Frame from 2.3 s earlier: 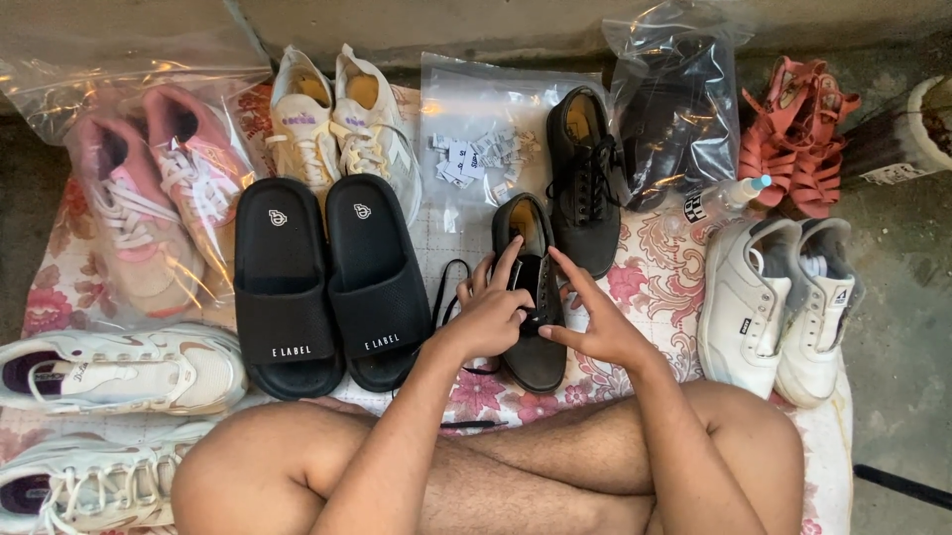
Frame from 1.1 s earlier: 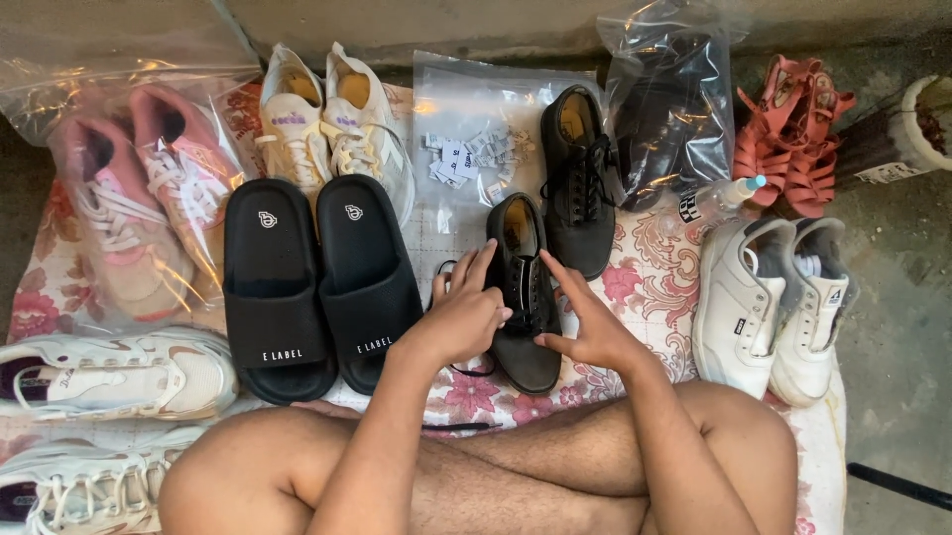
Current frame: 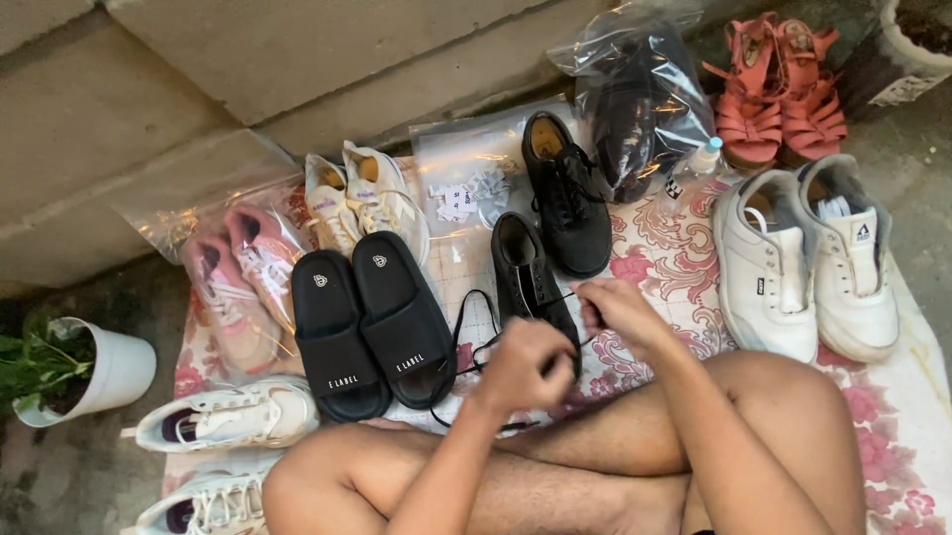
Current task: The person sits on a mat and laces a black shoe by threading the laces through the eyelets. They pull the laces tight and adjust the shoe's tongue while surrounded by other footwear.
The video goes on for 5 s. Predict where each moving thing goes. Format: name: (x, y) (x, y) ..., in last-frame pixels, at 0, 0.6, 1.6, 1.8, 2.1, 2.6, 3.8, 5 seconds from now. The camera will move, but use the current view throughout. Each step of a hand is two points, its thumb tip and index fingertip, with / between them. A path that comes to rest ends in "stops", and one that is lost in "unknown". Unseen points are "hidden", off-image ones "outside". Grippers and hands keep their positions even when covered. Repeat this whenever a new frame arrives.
black sneaker: (531, 293) (540, 302) (538, 307) stops
black shoelace: (483, 334) (613, 316) (558, 329) (549, 328) (557, 326) (549, 330) (544, 331) (538, 336)
left hand: (567, 360)/(570, 358) (531, 328)/(524, 333) (507, 315)/(489, 304) (530, 330)/(533, 312) (537, 336)/(532, 324) (528, 339)/(520, 330) (535, 320)/(524, 322) (517, 310)/(506, 330)
right hand: (577, 287)/(578, 302) (763, 247)/(743, 278) (548, 335)/(559, 327) (551, 335)/(560, 329) (559, 333)/(555, 320) (570, 329)/(559, 302) (550, 342)/(541, 288) (550, 356)/(547, 340)

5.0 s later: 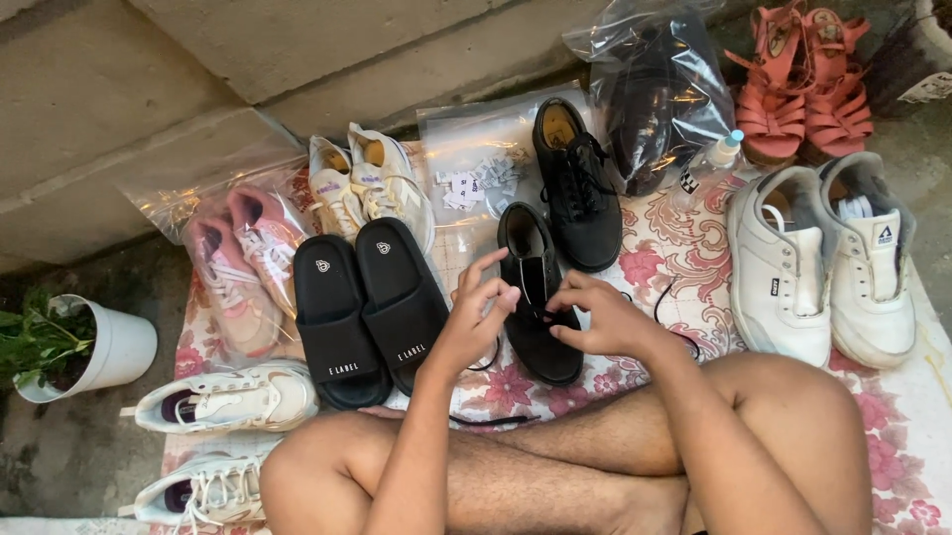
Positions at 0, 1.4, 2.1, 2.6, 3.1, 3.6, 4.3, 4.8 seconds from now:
left hand: (517, 291)/(508, 312) (434, 261)/(454, 251) (357, 259)/(376, 281) (344, 266)/(361, 288) (527, 334)/(525, 325) (519, 319)/(522, 317) (525, 310)/(523, 290) (518, 285)/(518, 290)
right hand: (557, 334)/(553, 319) (629, 364)/(626, 349) (658, 363)/(676, 345) (648, 370)/(655, 357) (557, 346)/(544, 307) (546, 334)/(546, 341) (552, 313)/(547, 322) (555, 309)/(550, 316)

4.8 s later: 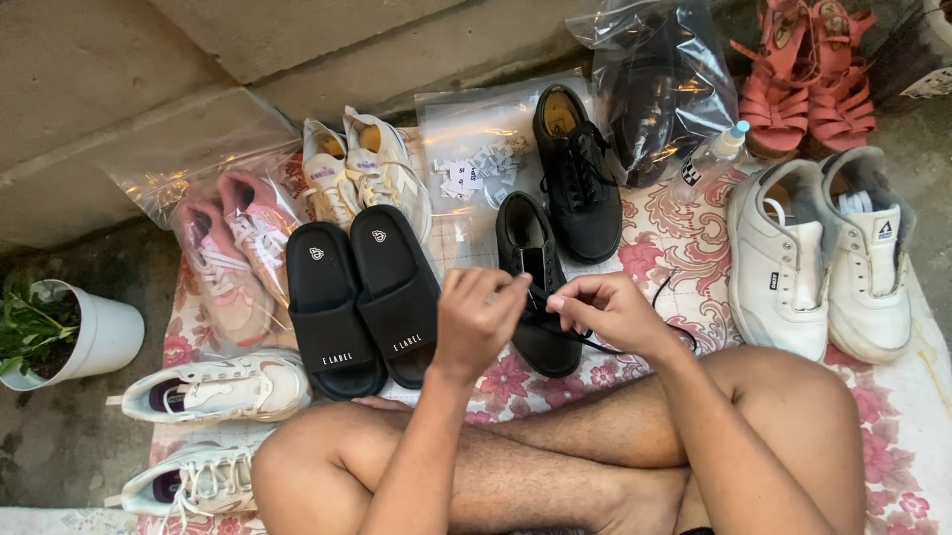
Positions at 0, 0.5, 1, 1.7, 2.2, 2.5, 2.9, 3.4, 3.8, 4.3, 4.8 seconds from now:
black sneaker: (535, 284) (535, 284) (535, 284) (535, 284) (536, 287) (538, 290) (541, 288) (538, 289) (534, 282) (545, 219) (553, 222)
black shoelace: (550, 318) (552, 306) (546, 305) (555, 316) (553, 323) (556, 329) (559, 327) (557, 332) (563, 331) (547, 293) (556, 294)
left hand: (522, 280)/(523, 285) (395, 257)/(393, 242) (362, 256)/(359, 244) (360, 251)/(352, 241) (524, 306)/(531, 294) (520, 298)/(523, 295) (532, 289)/(503, 302) (520, 297)/(491, 305) (536, 293)/(491, 299) (519, 285)/(510, 299) (521, 289)/(519, 308)
right hand: (559, 305)/(553, 312) (662, 366)/(680, 379) (652, 362)/(660, 357) (641, 361)/(627, 343) (550, 293)/(548, 264) (549, 293)/(570, 272) (548, 295)/(566, 281) (555, 299)/(563, 275) (579, 295)/(567, 274) (591, 285)/(578, 268) (593, 289)/(585, 278)

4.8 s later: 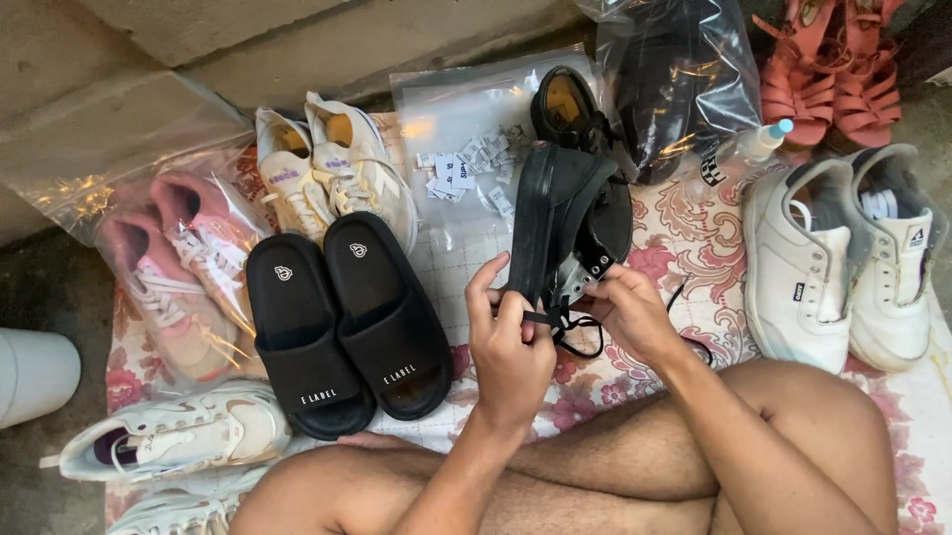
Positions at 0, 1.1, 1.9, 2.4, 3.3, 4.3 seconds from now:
black sneaker: (562, 230) (564, 285) (562, 289) (567, 293) (539, 301) (544, 307)
black shoelace: (571, 324) (574, 359) (553, 360) (556, 361) (538, 341) (560, 338)
left hand: (529, 315)/(530, 343) (547, 322)/(503, 331) (522, 328)/(495, 313) (529, 338)/(501, 317) (554, 318)/(499, 308) (532, 300)/(551, 297)
right hand: (596, 291)/(588, 279) (573, 317)/(585, 264) (573, 312)/(598, 272) (570, 299)/(598, 273) (553, 301)/(546, 254) (546, 313)/(541, 294)

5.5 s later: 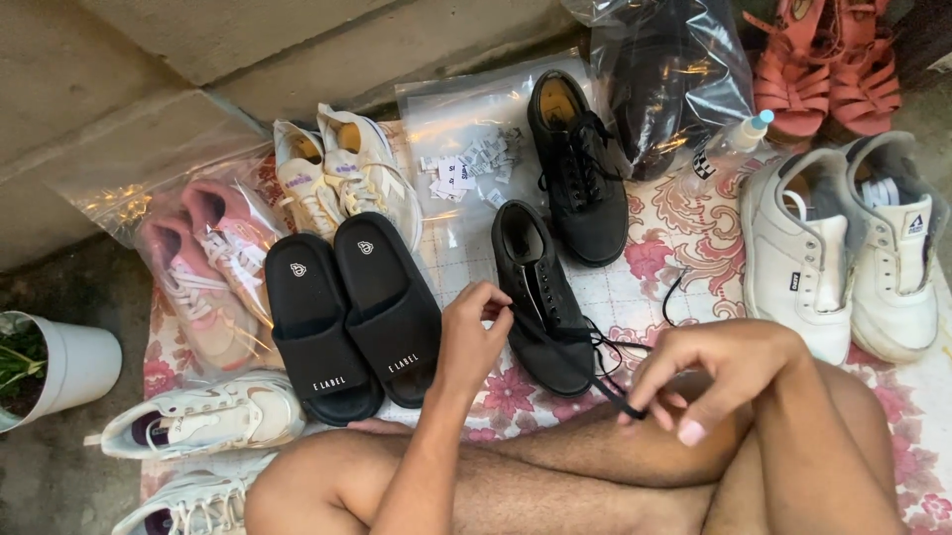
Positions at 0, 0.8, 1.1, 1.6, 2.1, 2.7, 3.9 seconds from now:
black shoelace: (580, 357) (559, 337) (557, 337) (554, 334) (555, 331) (550, 330) (577, 337)
left hand: (507, 314)/(507, 306) (517, 319)/(516, 308) (514, 325)/(517, 312) (521, 327)/(519, 311) (533, 296)/(509, 294) (513, 305)/(516, 300) (542, 347)/(519, 314)
right hand: (688, 439)/(626, 427) (639, 444)/(598, 433) (635, 440)/(595, 430) (571, 328)/(558, 320) (562, 316)/(548, 299) (543, 320)/(536, 315) (593, 305)/(590, 291)

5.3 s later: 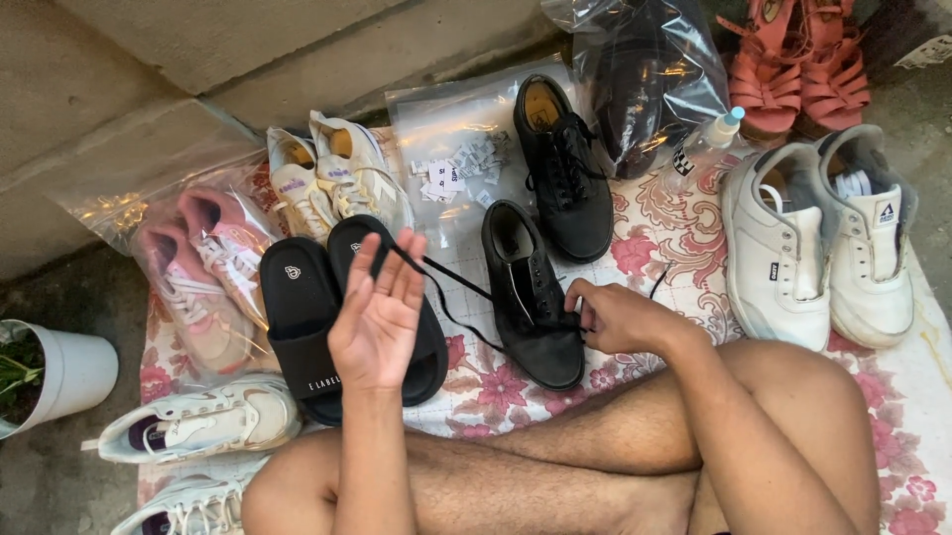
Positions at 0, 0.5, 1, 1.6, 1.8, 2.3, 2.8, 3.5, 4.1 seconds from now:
black shoelace: (498, 306) (477, 302) (486, 307) (493, 310) (523, 321) (546, 324) (545, 320) (568, 311) (570, 302)
left hand: (366, 279)/(372, 236) (331, 282)/(317, 234) (329, 285)/(314, 249) (360, 275)/(340, 251) (472, 287)/(473, 277) (532, 303)/(526, 303) (513, 286)/(517, 295) stops
right hand: (596, 340)/(575, 311) (563, 334)/(563, 318) (580, 319)/(597, 314) (574, 315)/(584, 316) (582, 337)/(595, 336) (572, 348)/(571, 349) (571, 322)/(566, 333) (621, 307)/(636, 313) (630, 284)/(637, 292)

